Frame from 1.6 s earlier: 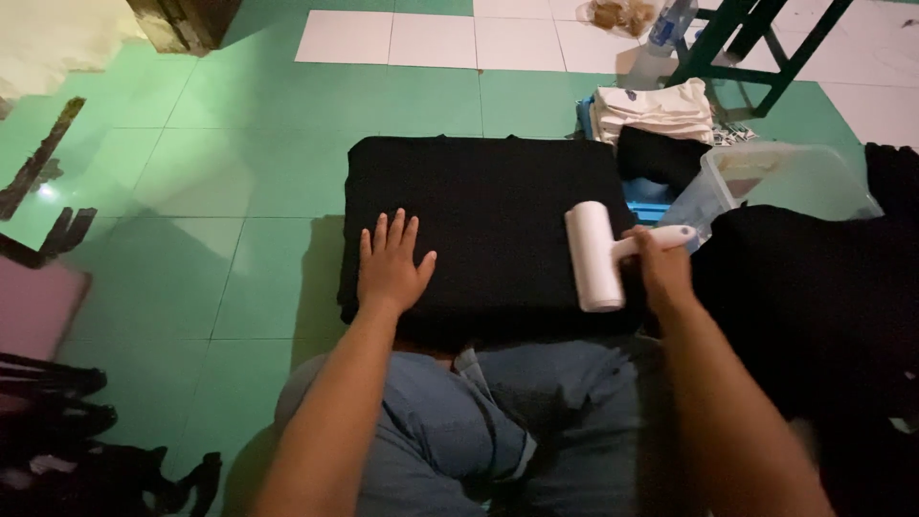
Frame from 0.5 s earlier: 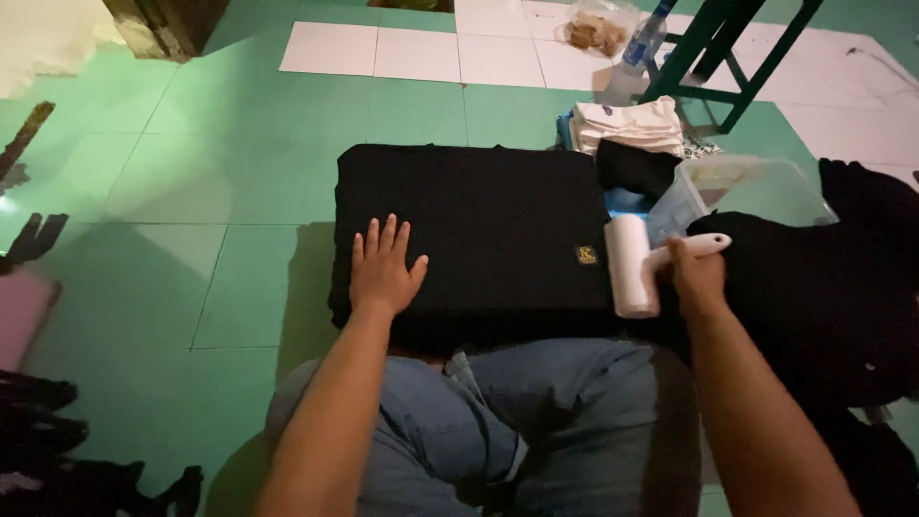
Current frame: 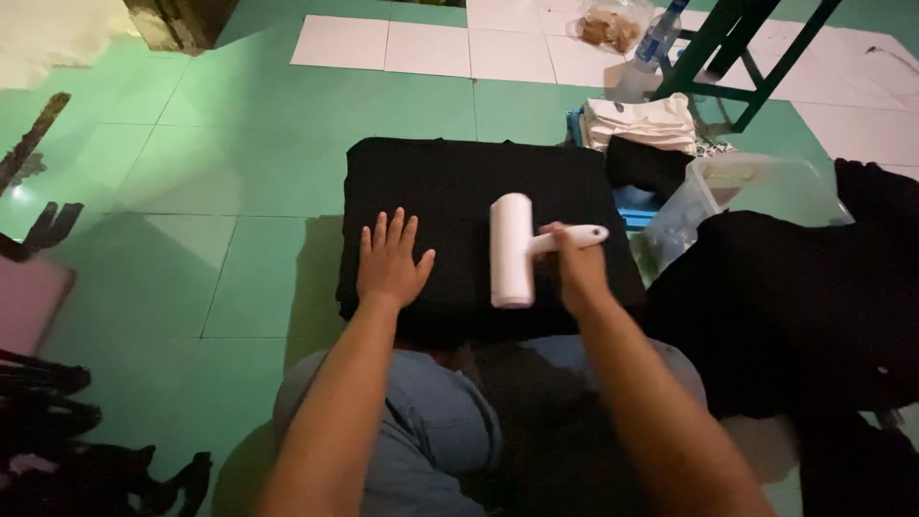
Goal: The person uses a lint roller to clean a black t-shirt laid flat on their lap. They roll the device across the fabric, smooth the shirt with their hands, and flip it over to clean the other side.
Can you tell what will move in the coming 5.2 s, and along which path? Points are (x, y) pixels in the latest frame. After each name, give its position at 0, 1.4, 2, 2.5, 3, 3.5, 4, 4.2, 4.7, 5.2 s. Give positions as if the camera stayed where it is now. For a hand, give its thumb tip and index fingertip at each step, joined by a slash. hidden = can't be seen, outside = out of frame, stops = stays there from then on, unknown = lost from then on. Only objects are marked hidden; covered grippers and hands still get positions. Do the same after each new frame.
white lint roller: (514, 250) (625, 258) (566, 258) (660, 256) (514, 223) (452, 238) (406, 213) (425, 194) (456, 240) (445, 237)
left hand: (431, 252)/(413, 222) (432, 252)/(413, 222) (432, 250)/(413, 222) (433, 251)/(414, 221) (466, 286)/(458, 264) (470, 264)/(482, 274) (423, 243)/(424, 263) (438, 216)/(421, 219) (443, 245)/(431, 224) (426, 212)/(413, 205)
right hand: (546, 227)/(539, 231) (658, 234)/(664, 242) (596, 230)/(589, 233) (683, 230)/(687, 237) (519, 267)/(523, 253) (471, 322)/(458, 287) (526, 282)/(524, 253) (564, 271)/(573, 243) (583, 261)/(598, 238) (585, 258)/(599, 237)

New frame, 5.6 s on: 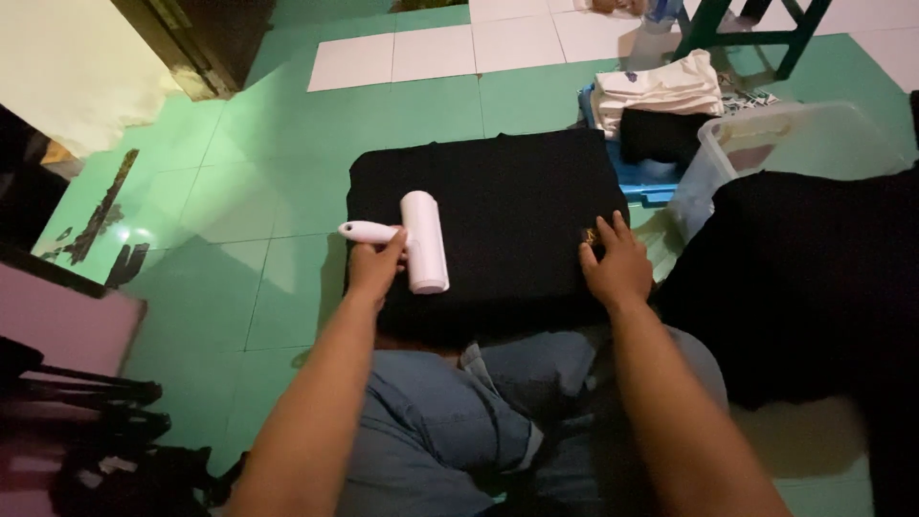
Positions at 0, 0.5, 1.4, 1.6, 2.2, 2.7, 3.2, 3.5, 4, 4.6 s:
white lint roller: (421, 241) (335, 258) (439, 220) (388, 223) (355, 179) (447, 191) (349, 199) (317, 212) (441, 190) (355, 218)
left hand: (404, 235)/(400, 234) (309, 250)/(309, 261) (421, 207)/(414, 216) (368, 210)/(364, 213) (342, 169)/(334, 176) (436, 175)/(428, 184) (329, 185)/(320, 195) (304, 196)/(296, 208) (425, 173)/(420, 176) (335, 208)/(329, 217)

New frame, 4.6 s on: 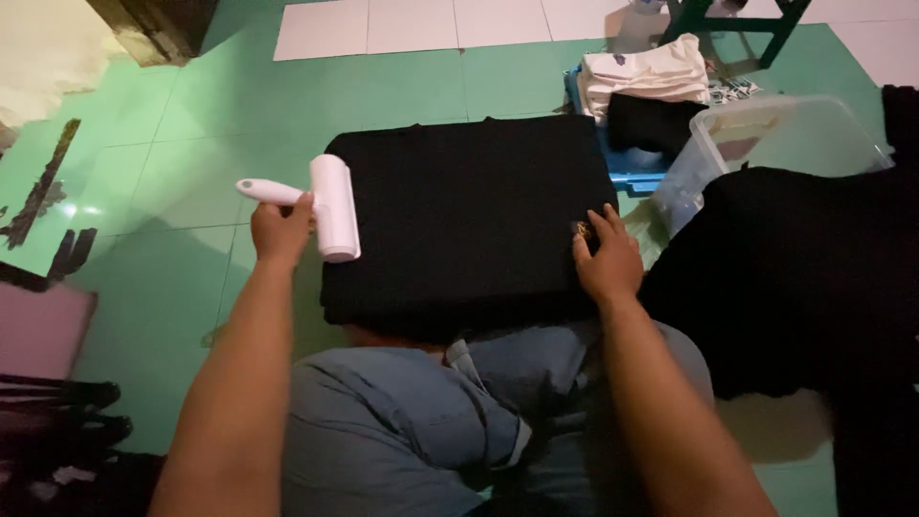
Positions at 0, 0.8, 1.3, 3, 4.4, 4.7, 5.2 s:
white lint roller: (332, 208) (415, 200) (343, 214) (382, 207) (443, 224) (347, 233) (401, 218)
left hand: (309, 197)/(303, 207) (401, 188)/(394, 191) (325, 204)/(316, 210) (363, 192)/(358, 200) (428, 207)/(420, 217) (327, 225)/(323, 233) (377, 206)/(377, 214)
right hand: (579, 238)/(591, 215) (582, 238)/(594, 215) (578, 233)/(598, 200) (636, 260)/(628, 213) (544, 229)/(560, 202) stops

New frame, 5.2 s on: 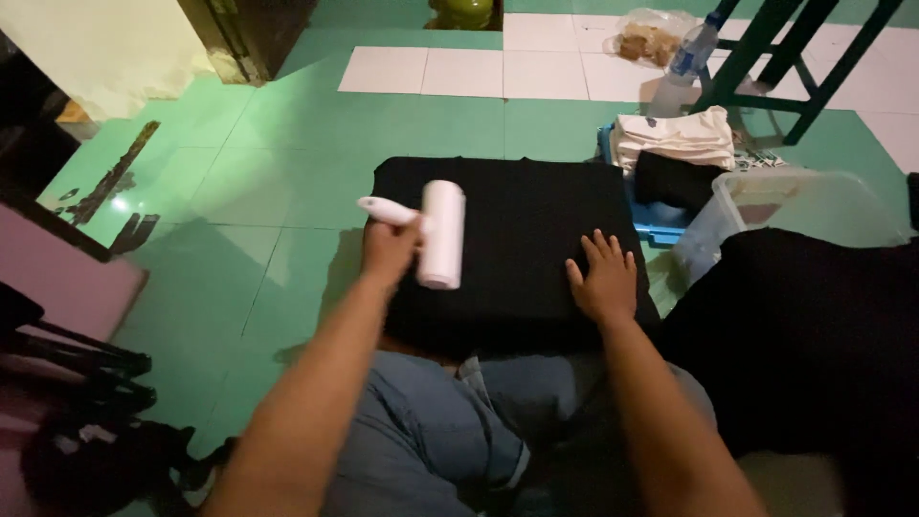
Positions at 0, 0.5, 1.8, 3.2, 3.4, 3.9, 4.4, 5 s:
white lint roller: (438, 234) (491, 254) (527, 251) (508, 247) (483, 245) (299, 284) (276, 259) (317, 295)
left hand: (419, 220)/(416, 229) (476, 244)/(470, 248) (508, 236)/(503, 240) (493, 237)/(487, 239) (463, 239)/(458, 245) (269, 287)/(270, 296) (276, 275)/(264, 279) (303, 335)/(299, 337)

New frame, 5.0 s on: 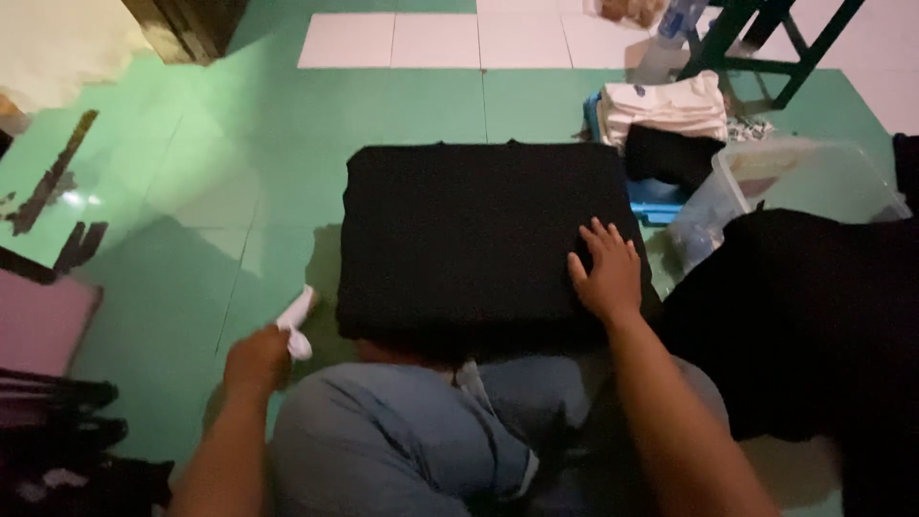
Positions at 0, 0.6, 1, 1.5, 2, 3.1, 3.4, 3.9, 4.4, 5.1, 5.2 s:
black t-shirt with yellow patch: (488, 241) (488, 241) (497, 251) (491, 242) (492, 254) (491, 243) (496, 253) (495, 287) stops
left hand: (283, 349)/(279, 350) (347, 204)/(352, 196) (410, 159)/(406, 147) (398, 152)/(395, 147) (381, 280)/(379, 275) (394, 207)/(387, 190) (402, 174)/(401, 166) (365, 250)/(368, 235) (348, 333)/(352, 319) (380, 255)/(377, 241) (380, 249)/(376, 245)
right hand: (572, 257)/(582, 232) (551, 234)/(556, 201) (575, 162)/(576, 140) (598, 160)/(609, 151) (642, 273)/(639, 268) (607, 214)/(607, 197) (589, 177)/(593, 166) (647, 238)/(649, 223) (661, 320)/(663, 315) (611, 253)/(613, 234) (608, 249)/(611, 242)

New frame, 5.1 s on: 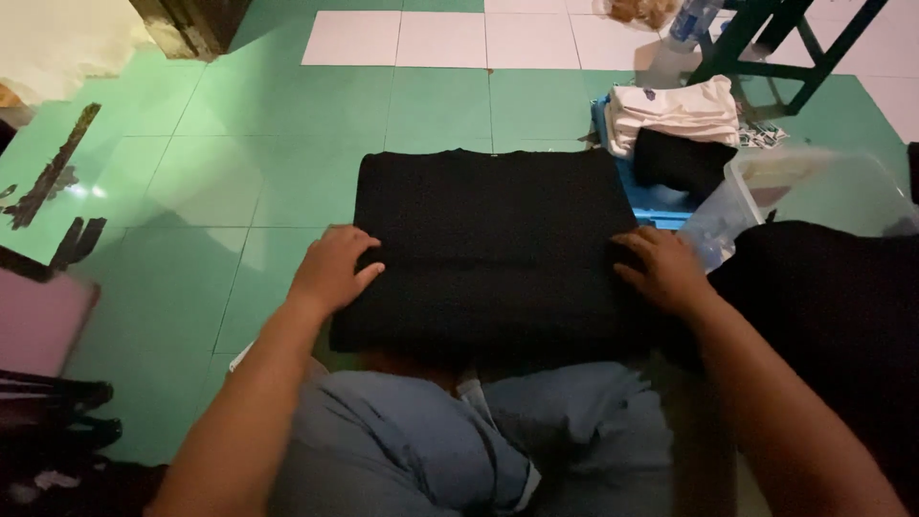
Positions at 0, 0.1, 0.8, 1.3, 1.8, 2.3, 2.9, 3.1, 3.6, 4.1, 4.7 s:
white lint roller: (241, 359) (241, 359) (241, 359) (241, 359) (276, 365) (182, 282) (514, 291) (522, 245) (570, 249) (637, 256) (608, 264)
left hand: (378, 265)/(375, 250) (378, 258)/(374, 253) (385, 225)/(385, 220) (323, 327)/(297, 290) (279, 400)/(252, 373) (271, 276)/(205, 260) (457, 260)/(457, 227) (441, 249)/(430, 255) (449, 256)/(422, 226) (422, 256)/(390, 229) (421, 256)/(392, 230)
right hand: (618, 266)/(621, 246) (615, 262)/(618, 254) (605, 233)/(603, 222) (578, 285)/(594, 236) (582, 280)/(596, 238) (557, 281)/(562, 246) (556, 249)/(523, 258) (541, 238)/(527, 245) (590, 239)/(588, 241) (678, 232)/(671, 244) (631, 240)/(632, 247)

